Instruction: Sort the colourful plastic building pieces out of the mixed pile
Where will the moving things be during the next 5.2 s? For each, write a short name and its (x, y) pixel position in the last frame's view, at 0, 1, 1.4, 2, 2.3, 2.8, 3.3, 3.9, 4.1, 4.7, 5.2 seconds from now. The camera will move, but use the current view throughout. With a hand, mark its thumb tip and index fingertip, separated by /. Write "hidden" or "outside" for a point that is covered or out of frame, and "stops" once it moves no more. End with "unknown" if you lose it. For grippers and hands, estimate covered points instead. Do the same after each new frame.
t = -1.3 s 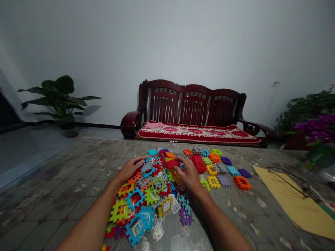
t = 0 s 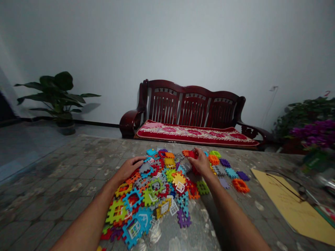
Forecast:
red square building piece: (193, 154) (196, 160) stops
left hand: (145, 161)/(147, 159) (145, 161)/(147, 159) (145, 162)/(147, 159) (144, 161)/(147, 159) (144, 161)/(147, 159) (144, 161)/(147, 159) (140, 157)/(142, 156) (134, 155)/(136, 156) (135, 156)/(136, 156) stops
right hand: (188, 157)/(192, 147) (204, 158)/(204, 153) (204, 159)/(203, 154) (202, 159)/(201, 153) (203, 159)/(200, 151) (175, 179)/(174, 169) (178, 172)/(177, 164) (178, 175)/(175, 169) (179, 175)/(175, 170) (220, 174)/(215, 161) (214, 174)/(210, 165)

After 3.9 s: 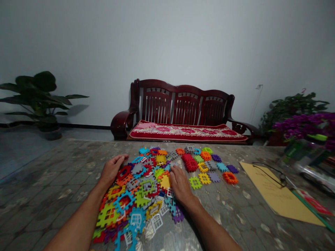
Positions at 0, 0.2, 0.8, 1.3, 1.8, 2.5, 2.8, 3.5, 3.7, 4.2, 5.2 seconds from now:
right hand: (171, 173)/(168, 168) (172, 173)/(168, 168) (211, 169)/(207, 157) (206, 170)/(202, 162) (217, 165)/(220, 158) (209, 164)/(217, 156) (208, 166)/(216, 157) (215, 164)/(218, 157) (230, 166)/(231, 163) (225, 176)/(232, 168) (237, 178)/(235, 170)

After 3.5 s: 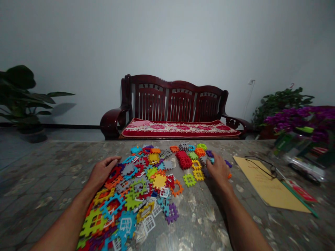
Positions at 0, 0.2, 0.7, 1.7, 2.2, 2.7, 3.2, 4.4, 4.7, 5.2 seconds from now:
dark purple square building piece: (228, 164) (228, 164) (228, 164) (228, 164) (226, 165) (230, 183) (213, 182) stops
stack of orange frame pieces: (229, 174) (221, 172) stops
left hand: (118, 160)/(120, 159) (118, 160)/(120, 159) (118, 161)/(120, 159) (118, 161)/(120, 159) (118, 161)/(120, 159) (118, 161)/(120, 159) (120, 161)/(122, 158) (108, 172)/(114, 169) (111, 171)/(115, 169) (111, 171)/(115, 169)
right hand: (209, 160)/(212, 153) (224, 162)/(225, 158) (219, 171)/(226, 163) (231, 173)/(228, 165) (232, 174)/(225, 164) (234, 192)/(227, 185) (217, 191)/(210, 184) (178, 190)/(176, 180) (173, 191)/(174, 180) (172, 193)/(174, 183)

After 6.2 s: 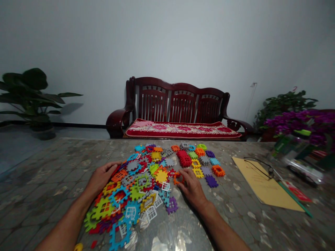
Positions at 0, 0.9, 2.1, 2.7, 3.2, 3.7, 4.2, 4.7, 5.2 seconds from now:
orange open frame piece: (178, 178) (176, 180) (174, 146) stops
orange square building piece: (158, 149) (158, 149) (158, 149) (158, 149) (158, 149) (157, 149) (155, 152) (148, 153) (148, 153)
left hand: (118, 166)/(121, 165) (118, 166)/(121, 165) (110, 164)/(114, 163) (110, 163)/(114, 161) (110, 155)/(113, 154) (111, 158)/(114, 157) stops
right hand: (180, 183)/(177, 171) (173, 186)/(173, 174) (177, 147)/(175, 139) (177, 149)/(174, 142) (168, 150)/(164, 145) (160, 151)/(159, 152) (161, 154)/(157, 152) (166, 167)/(163, 159) (158, 168)/(158, 160)

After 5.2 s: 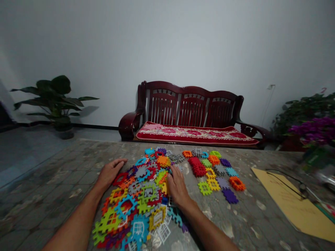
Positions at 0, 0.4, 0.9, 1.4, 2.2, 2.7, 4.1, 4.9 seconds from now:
yellow square building piece: (164, 186) (164, 186) (164, 186) (167, 188) (173, 193) hidden hidden (180, 199)
lime green square building piece: hidden hidden (160, 179) (160, 179) (160, 179) (159, 180) (162, 179) (177, 172)
right hand: (170, 175)/(169, 166) (181, 175)/(178, 166) (175, 178)/(171, 173) (170, 182)/(167, 176) (179, 180)/(172, 176) (166, 183)/(161, 172) (169, 183)/(164, 176) (182, 175)/(181, 170)

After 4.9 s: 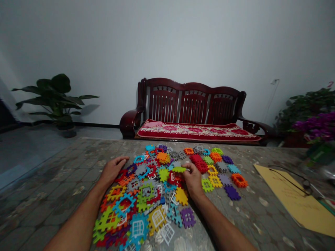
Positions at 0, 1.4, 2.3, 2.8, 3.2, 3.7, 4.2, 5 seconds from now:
lime green square building piece: (179, 169) (180, 176) (182, 172) (182, 170) (181, 171) (182, 170) (206, 152) (206, 157)
right hand: (184, 172)/(182, 168) (187, 177)/(182, 165) (181, 177)/(182, 164) (182, 175)/(183, 163) (182, 175)/(183, 161) (181, 176)/(182, 161) (202, 155)/(206, 145) (208, 159)/(207, 150)

